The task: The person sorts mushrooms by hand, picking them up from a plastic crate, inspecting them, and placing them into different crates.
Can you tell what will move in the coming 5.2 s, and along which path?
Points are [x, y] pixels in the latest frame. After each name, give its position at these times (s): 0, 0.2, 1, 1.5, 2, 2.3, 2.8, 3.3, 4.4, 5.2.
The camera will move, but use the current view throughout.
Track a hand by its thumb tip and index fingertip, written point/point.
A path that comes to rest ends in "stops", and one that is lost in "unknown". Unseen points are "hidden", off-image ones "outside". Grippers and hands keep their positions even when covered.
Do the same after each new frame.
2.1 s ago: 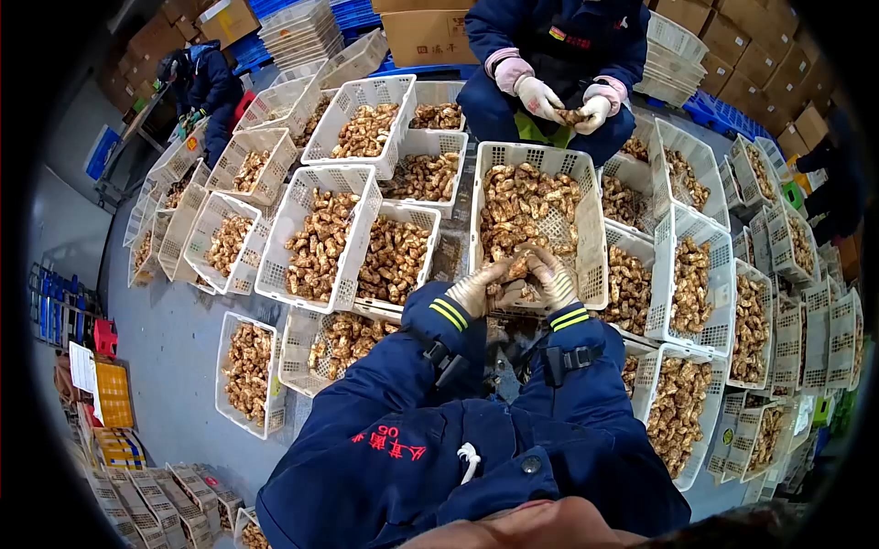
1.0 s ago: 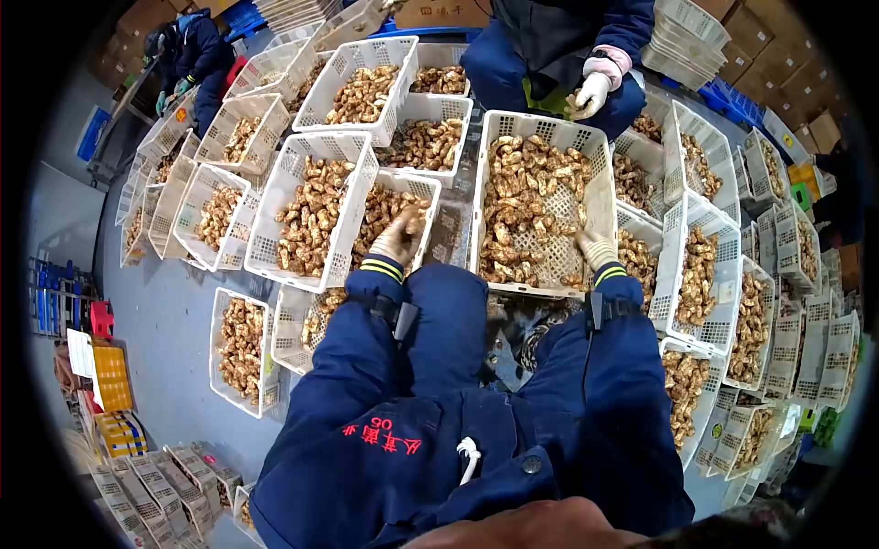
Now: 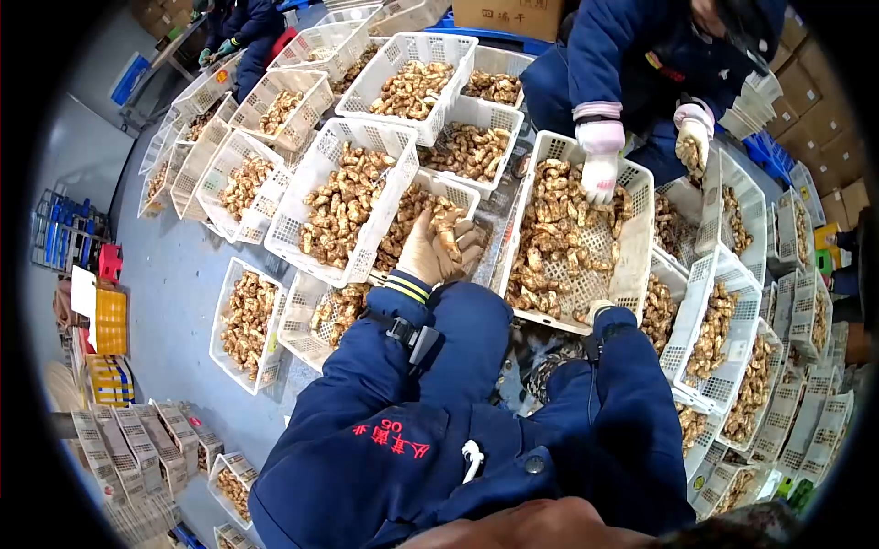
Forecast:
small slender mushroom: [448, 242] [367, 209] [536, 278] hidden hidden hidden hidden [467, 189] hidden hidden
pale-stemmed mushroom: hidden hidden hidden hidden [578, 268] [563, 270] [549, 279] hidden hidden hidden
left hand: [426, 208]/[460, 213] [345, 203]/[367, 200] [523, 241]/[551, 257] [509, 238]/[547, 261] [546, 255]/[546, 252] [554, 274]/[556, 259] [547, 275]/[548, 266] [471, 163]/[478, 166] [547, 264]/[546, 246] [555, 264]/[554, 249]
right hand: [592, 318]/[597, 313] [582, 315]/[592, 311] [586, 289]/[595, 280] unknown

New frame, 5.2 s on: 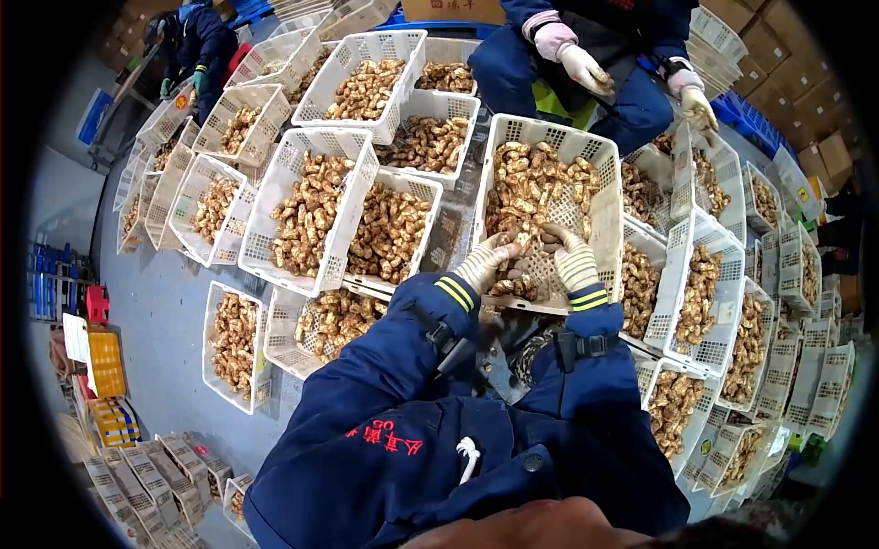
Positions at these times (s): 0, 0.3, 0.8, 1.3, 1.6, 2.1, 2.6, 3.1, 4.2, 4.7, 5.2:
stubby tan mushroom: [521, 243] [521, 241] [522, 241] [528, 245] [528, 241] [524, 250] [525, 235] [508, 232] [514, 239] [513, 239] [463, 209]
left hand: [518, 247]/[517, 232] [523, 253]/[511, 233] [523, 252]/[514, 235] [521, 246]/[524, 240] [521, 252]/[522, 239] [525, 255]/[526, 245] [514, 239]/[527, 243] [499, 238]/[510, 238] [510, 255]/[508, 232] [500, 238]/[502, 223] [449, 212]/[454, 206]
right hand: [555, 245]/[544, 226] [539, 239]/[540, 224] [537, 245]/[537, 225] [539, 233]/[539, 221] [545, 229]/[541, 224] [537, 236]/[536, 226] [564, 225]/[541, 225] [540, 234]/[526, 226] [542, 231]/[529, 224] [528, 253]/[522, 226] [529, 245]/[531, 226]

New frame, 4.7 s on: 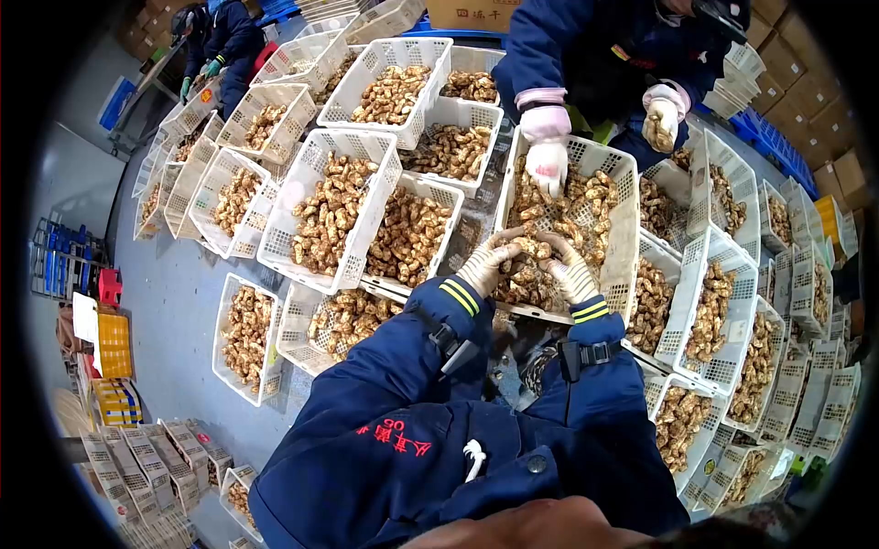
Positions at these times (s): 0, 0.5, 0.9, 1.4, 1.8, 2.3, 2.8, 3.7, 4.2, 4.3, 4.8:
small slender mushroom: hidden [466, 242] [351, 227] [475, 253] hidden hidden hidden [489, 256] stops
stubby tan mushroom: [532, 247] [484, 215] hidden hidden hidden hidden hidden hidden hidden hidden hidden
left hand: [519, 245]/[521, 231] [471, 218]/[476, 212] [332, 208]/[345, 200] [475, 225]/[479, 224] [496, 241]/[491, 230] [509, 244]/[510, 240] [510, 244]/[512, 246] [496, 232]/[501, 223] [505, 241]/[508, 230] [508, 245]/[509, 229] [513, 253]/[515, 236]
right hand: [546, 262]/[540, 235] [546, 255]/[549, 236] [525, 274]/[531, 262] [521, 284]/[530, 269] [524, 260]/[535, 238] [532, 261]/[546, 235] [546, 247]/[552, 234] [526, 260]/[544, 230] [538, 260]/[551, 223] [535, 259]/[549, 225] [526, 262]/[534, 238]

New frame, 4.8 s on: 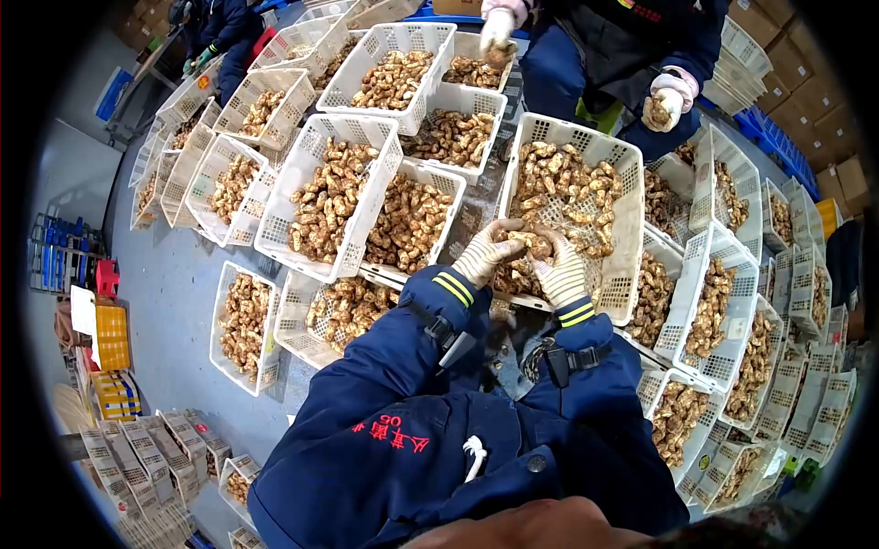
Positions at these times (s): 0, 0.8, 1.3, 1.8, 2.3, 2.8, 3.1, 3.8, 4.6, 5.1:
left hand: [518, 244]/[520, 227] [499, 223]/[505, 222] [439, 216]/[440, 212] [452, 212]/[452, 212] [497, 227]/[497, 217] [508, 230]/[517, 217] [507, 226]/[506, 218] [502, 219]/[507, 213] [512, 242]/[516, 228] [518, 242]/[519, 230]
right hand: [531, 254]/[539, 229] [543, 236]/[546, 246] [507, 272]/[514, 272] [511, 265]/[525, 255] [530, 244]/[538, 232] [537, 234]/[522, 235] [507, 254]/[521, 231] [538, 237]/[528, 235] stops

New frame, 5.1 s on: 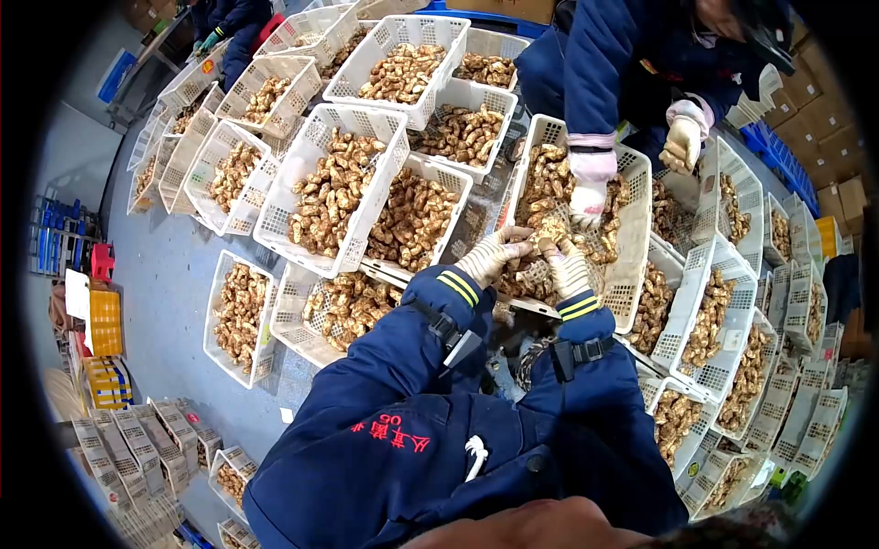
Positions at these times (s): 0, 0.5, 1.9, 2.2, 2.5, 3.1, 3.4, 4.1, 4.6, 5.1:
small slender mushroom: hidden [506, 253] [433, 277] [481, 265] hidden hidden hidden [497, 252] [511, 249] [498, 244]
plump mottled mushroom: [547, 233] [530, 226] hidden hidden hidden hidden hidden hidden hidden hidden
long tan mushroom: hidden hidden [530, 245] [539, 246] [547, 267] hidden hidden hidden hidden hidden
left hand: [528, 247]/[530, 234] [511, 232]/[515, 222] [437, 251]/[444, 243] [480, 236]/[483, 232] [469, 222]/[466, 218] [473, 220]/[471, 215] [481, 221]/[477, 215] [494, 219]/[512, 220] [481, 211]/[512, 218] [482, 207]/[510, 213]
right hand: [543, 241]/[544, 240] [557, 238]/[548, 236] [537, 249]/[539, 235] [550, 263]/[550, 237] [545, 271]/[546, 250] [534, 255]/[542, 244] [527, 259]/[540, 247] [542, 227]/[538, 213] [558, 235]/[553, 224] [568, 207]/[561, 199]

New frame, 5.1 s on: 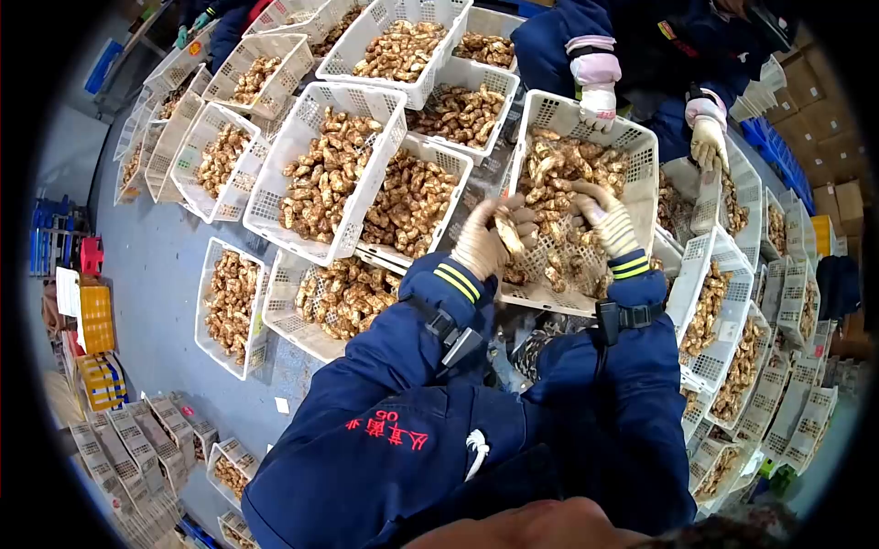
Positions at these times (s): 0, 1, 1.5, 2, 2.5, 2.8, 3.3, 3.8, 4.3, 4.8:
small slender mushroom: [508, 233] [495, 242] [494, 242] [509, 247] stops
small mottled brown mushroom: hidden [502, 227] [500, 227] [521, 233] [512, 239] stops
left hand: [493, 195]/[521, 201] [490, 196]/[510, 201] [487, 197]/[507, 202] [515, 210]/[526, 209] stops
right hand: [582, 197]/[573, 188] [550, 247]/[551, 248] [561, 248]/[561, 243] [537, 240]/[533, 216] [588, 277]/[593, 278] [598, 294]/[602, 287] [591, 254]/[608, 236] [564, 258]/[568, 255] [592, 232]/[600, 217] [586, 225]/[595, 214]

